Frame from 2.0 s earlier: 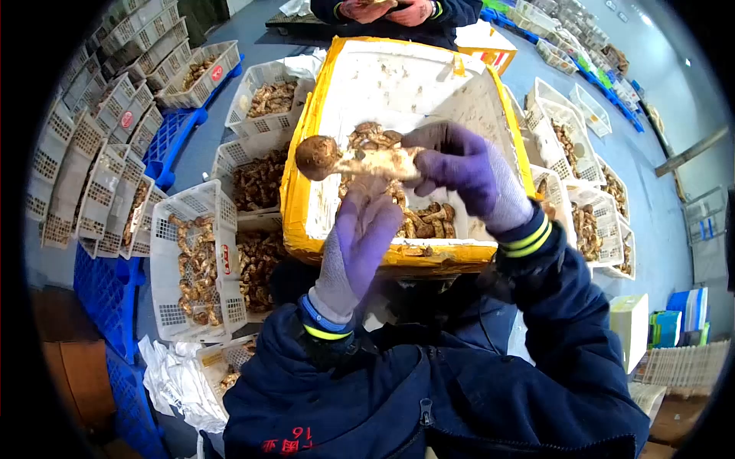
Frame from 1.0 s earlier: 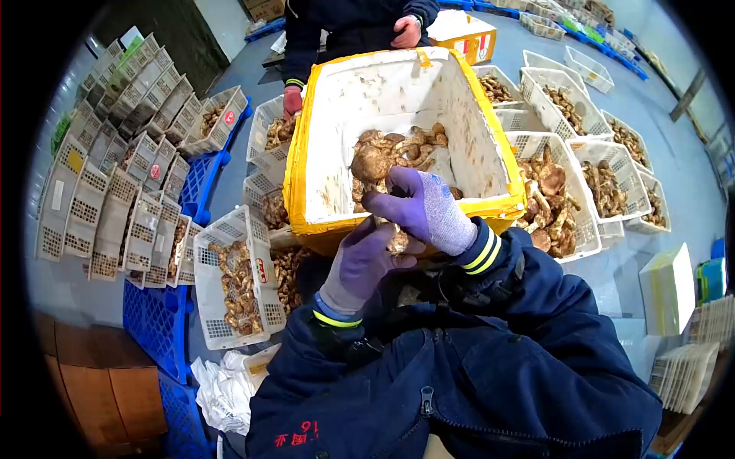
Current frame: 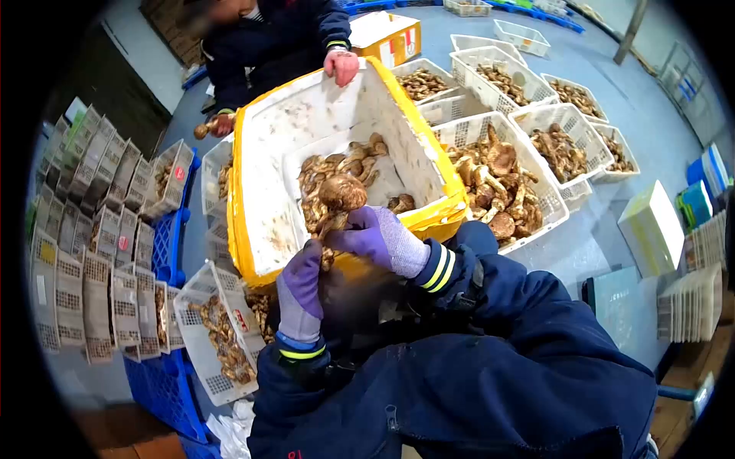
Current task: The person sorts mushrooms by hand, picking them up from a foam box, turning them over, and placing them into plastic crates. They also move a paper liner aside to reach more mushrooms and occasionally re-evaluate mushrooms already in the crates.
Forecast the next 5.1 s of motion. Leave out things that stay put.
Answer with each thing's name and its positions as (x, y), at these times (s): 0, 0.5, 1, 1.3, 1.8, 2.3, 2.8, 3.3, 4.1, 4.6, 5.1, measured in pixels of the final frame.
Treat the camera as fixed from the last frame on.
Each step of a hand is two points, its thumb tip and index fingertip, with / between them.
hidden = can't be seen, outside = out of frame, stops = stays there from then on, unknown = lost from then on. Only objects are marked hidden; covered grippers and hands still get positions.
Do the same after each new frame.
long mushroom with round brown cap: (338, 213) (473, 89) hidden hidden hidden hidden hidden hidden hidden hidden hidden
long-stemmed mushroom with brown cap: hidden hidden hidden hidden hidden hidden hidden (293, 181) (269, 242) (367, 158) (451, 105)
left hand: (305, 245)/(324, 261) (283, 222)/(275, 215) (287, 227)/(286, 221) (286, 233)/(285, 223) (267, 233)/(269, 221) (213, 251)/(225, 249) (211, 261)/(223, 244) (231, 239)/(244, 224) (279, 255)/(285, 240) (270, 230)/(289, 221) (269, 220)/(274, 217)
right hand: (331, 253)/(337, 239) (472, 94)/(470, 100) (435, 113)/(442, 110) (437, 116)/(443, 114) (340, 61)/(335, 58) (352, 205)/(356, 200) (362, 217)/(358, 214) (285, 155)/(288, 155) (313, 275)/(301, 243) (390, 182)/(371, 190) (468, 116)/(451, 117)

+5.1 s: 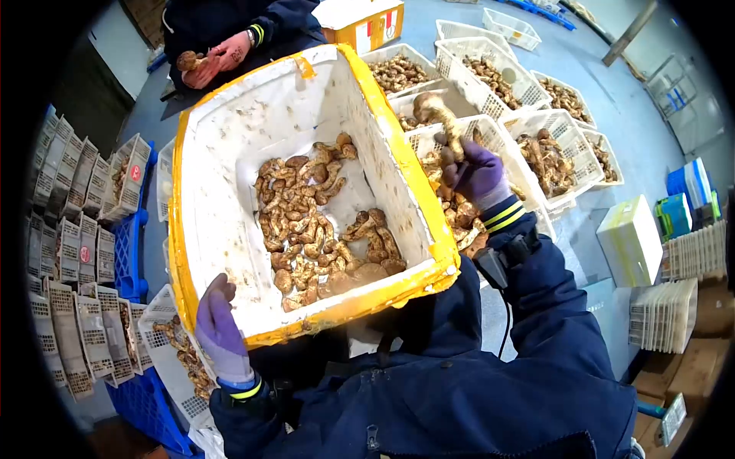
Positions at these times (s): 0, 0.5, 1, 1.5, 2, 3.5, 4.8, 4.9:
long-stemmed mushroom with brown cap: (444, 124) (411, 102) hidden hidden hidden hidden hidden hidden
curved mushroom with large pale cap: hidden hidden hidden hidden hidden (220, 230) (394, 241) (417, 243)
left hand: (213, 293)/(220, 279) (221, 291)/(222, 280) (222, 285)/(226, 283) (189, 324)/(201, 296) (220, 331)/(218, 311) (209, 323)/(208, 309) (233, 300)/(237, 285) (248, 299)/(245, 285)
right hand: (466, 141)/(443, 138) (418, 109)/(426, 109) (415, 106)/(417, 104) (228, 131)/(229, 126) (299, 257)/(300, 257) (254, 245)/(247, 230) (457, 276)/(403, 278) (477, 279)/(424, 288)

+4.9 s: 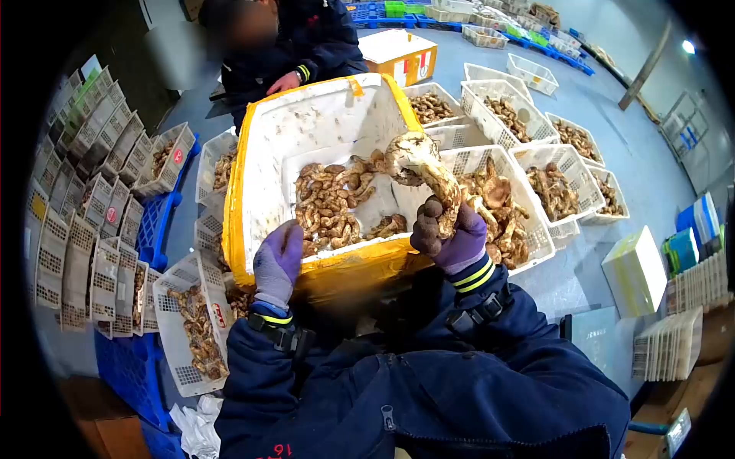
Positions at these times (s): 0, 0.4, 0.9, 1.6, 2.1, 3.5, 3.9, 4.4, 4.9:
curved mushroom with large pale cap: (432, 173) (462, 166) (478, 163) (483, 172) (450, 180) (517, 219) hidden hidden hidden
right hand: (470, 202)/(435, 207) (494, 194)/(467, 191) (504, 185)/(482, 178) (502, 208)/(472, 204) (455, 207)/(454, 204) (513, 225)/(517, 231) (456, 182)/(466, 184) (450, 117)/(448, 115) (316, 206)/(323, 205)

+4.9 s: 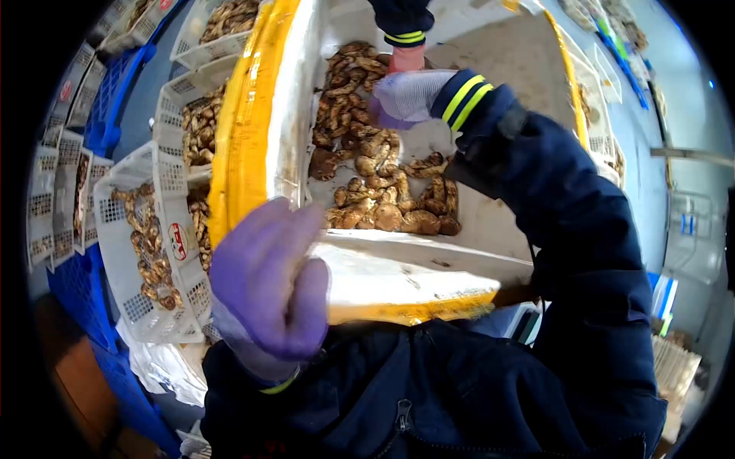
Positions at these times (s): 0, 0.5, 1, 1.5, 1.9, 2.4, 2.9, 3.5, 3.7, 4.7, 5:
thick-stemmed mushroom with broad cap: hidden hidden hidden (427, 90) (475, 401) (511, 426) (537, 288) (573, 253) (560, 245) (572, 230) (556, 216)
left hand: (313, 262)/(311, 215) (346, 287)/(312, 232) (332, 277)/(322, 225) (306, 255)/(312, 224) (391, 400)/(490, 322) (436, 411)/(507, 382) (493, 339)/(489, 334) (378, 237)/(351, 201) (369, 232)/(346, 200) (352, 244)/(338, 206) (330, 241)/(316, 204)
right hand: (389, 132)/(394, 129) (411, 175)/(416, 175) (411, 164)/(404, 160) (482, 69)/(450, 51) (473, 449)/outside (509, 443)/outside (488, 368)/(486, 335) (563, 258)/(565, 261) (548, 251)/(547, 255) (576, 224)/(577, 219) (553, 222)/(563, 212)

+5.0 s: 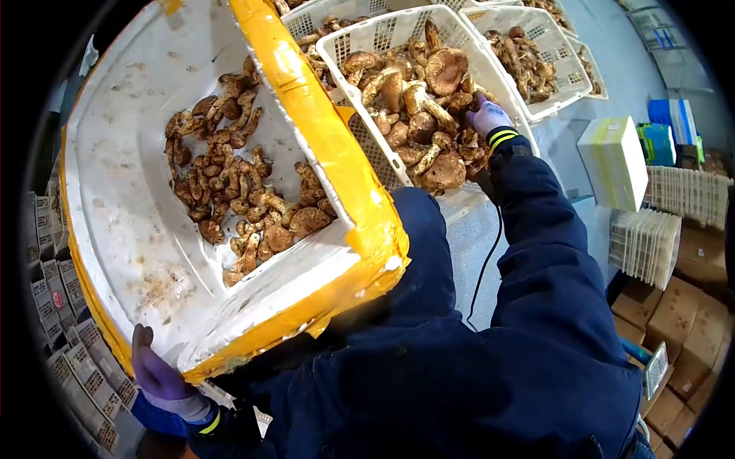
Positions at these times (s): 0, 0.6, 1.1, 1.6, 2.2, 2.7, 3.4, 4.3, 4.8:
thick-stemmed mushroom with broad cap: (471, 103) (478, 122) (502, 121) (504, 111) (503, 108) (494, 108) (171, 448) (174, 436) (169, 427)
left hand: (143, 351)/(138, 329) (143, 348)/(137, 325) (142, 348)/(138, 325) (142, 349)/(138, 325) (142, 350)/(138, 325) (143, 352)/(140, 329) (165, 444)/(168, 407) (207, 440)/(189, 423) (231, 456)/(221, 441)
right hand: (470, 114)/(478, 93) (537, 126)/(517, 116) (566, 152)/(540, 129) (564, 159)/(537, 129) (535, 155)/(507, 132) (532, 162)/(512, 139) outside outside/(197, 448) (237, 452)/(197, 400)

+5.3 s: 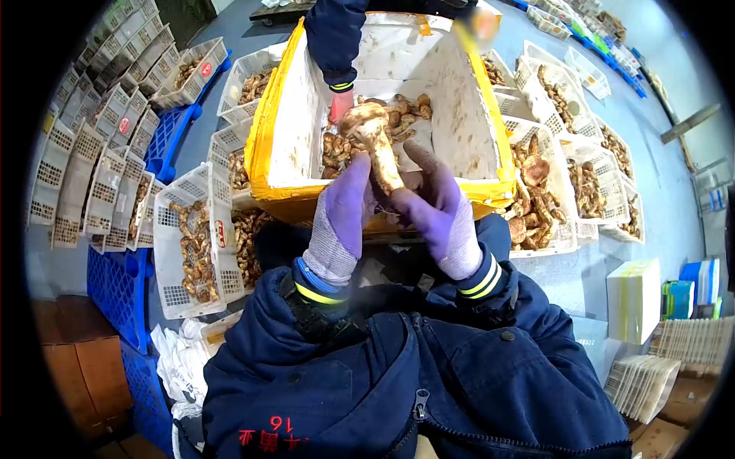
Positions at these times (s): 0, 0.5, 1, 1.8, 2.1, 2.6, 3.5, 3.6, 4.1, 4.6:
thick-stemmed mushroom with broad cap: (378, 147) (363, 153) (575, 110) hidden hidden hidden hidden hidden hidden hidden
mushroom with flat open brown cap: (334, 178) (334, 178) (334, 178) (334, 178) (334, 178) (334, 178) (336, 186) (336, 183) (326, 76) (350, 135)
left hand: (368, 164)/(386, 160) (374, 190)/(381, 167) (361, 141)/(358, 119) (366, 144)/(359, 130) (306, 145)/(310, 136) (256, 149)/(258, 134) (261, 147)/(263, 146) (261, 149)/(263, 147) (258, 145)/(255, 129) (356, 154)/(353, 143)
right hand: (400, 197)/(408, 153) (394, 208)/(403, 151) (573, 143)/(567, 129) (610, 141)/(604, 130) (513, 69)/(493, 63) (338, 132)/(339, 134) (349, 186)/(352, 185) (350, 180)/(355, 179) (352, 89)/(337, 88) (380, 166)/(350, 162)

